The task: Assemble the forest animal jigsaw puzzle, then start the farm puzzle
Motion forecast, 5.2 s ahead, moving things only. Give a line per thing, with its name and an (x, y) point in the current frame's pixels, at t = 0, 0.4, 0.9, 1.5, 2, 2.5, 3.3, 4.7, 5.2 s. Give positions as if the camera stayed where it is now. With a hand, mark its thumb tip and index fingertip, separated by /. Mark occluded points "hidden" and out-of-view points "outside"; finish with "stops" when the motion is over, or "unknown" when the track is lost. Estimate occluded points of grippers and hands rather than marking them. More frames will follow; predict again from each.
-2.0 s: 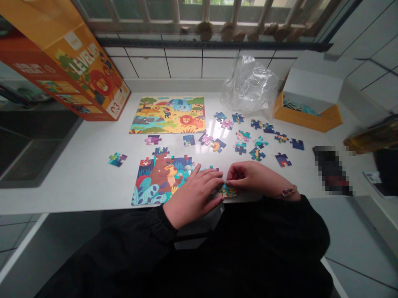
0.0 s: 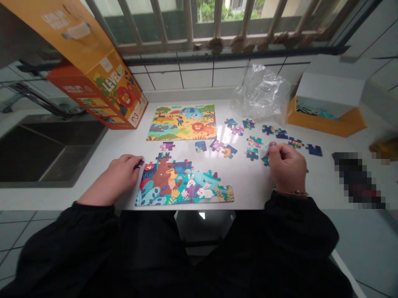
purple and green jigsaw piece: (138, 164) (131, 168) (208, 171) (224, 173) (223, 178) stops
left hand: (136, 166)/(140, 157) (134, 169)/(131, 164) (206, 174)/(201, 175) (215, 197)/(218, 187) (220, 205)/(217, 191) (220, 205)/(218, 191) (221, 208)/(222, 190) (220, 206)/(231, 193) (235, 204)/(240, 187)
right hand: (272, 143)/(268, 157) (269, 144)/(267, 158) (221, 169)/(218, 163) (223, 169)/(224, 169) (222, 175)/(224, 174) (222, 177)/(225, 173) (240, 149)/(240, 160) (360, 155)/(325, 153) (304, 170)/(308, 169)

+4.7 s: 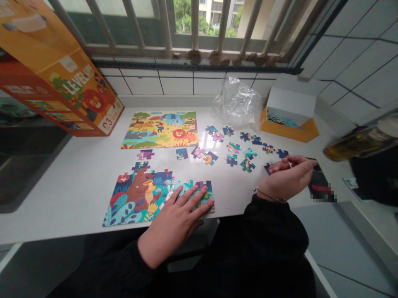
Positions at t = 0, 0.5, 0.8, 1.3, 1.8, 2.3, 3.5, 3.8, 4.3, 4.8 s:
dark blue jigsaw piece: (270, 168) (270, 168) (271, 173) (267, 175) (249, 181) (122, 218) (121, 168) (122, 170) (119, 172) (118, 172)
left hand: (203, 217)/(213, 202) (217, 213)/(222, 195) (211, 211)/(215, 196) (200, 244)/(203, 240) (199, 258)/(187, 265) (121, 219)/(147, 209) (115, 168)/(121, 165) (118, 169)/(120, 167) (124, 174)/(125, 167) (125, 175)/(127, 168)
right hand: (316, 162)/(291, 160) (277, 175)/(281, 173) (268, 175)/(274, 170) (269, 176)/(277, 173) (263, 183)/(263, 182) (147, 227)/(132, 223) (162, 188)/(167, 194) stops

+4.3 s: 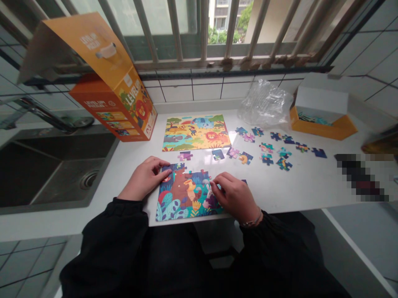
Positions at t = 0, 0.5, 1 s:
right hand: (213, 184)/(215, 189) (212, 184)/(214, 190) (288, 142)/(283, 149)

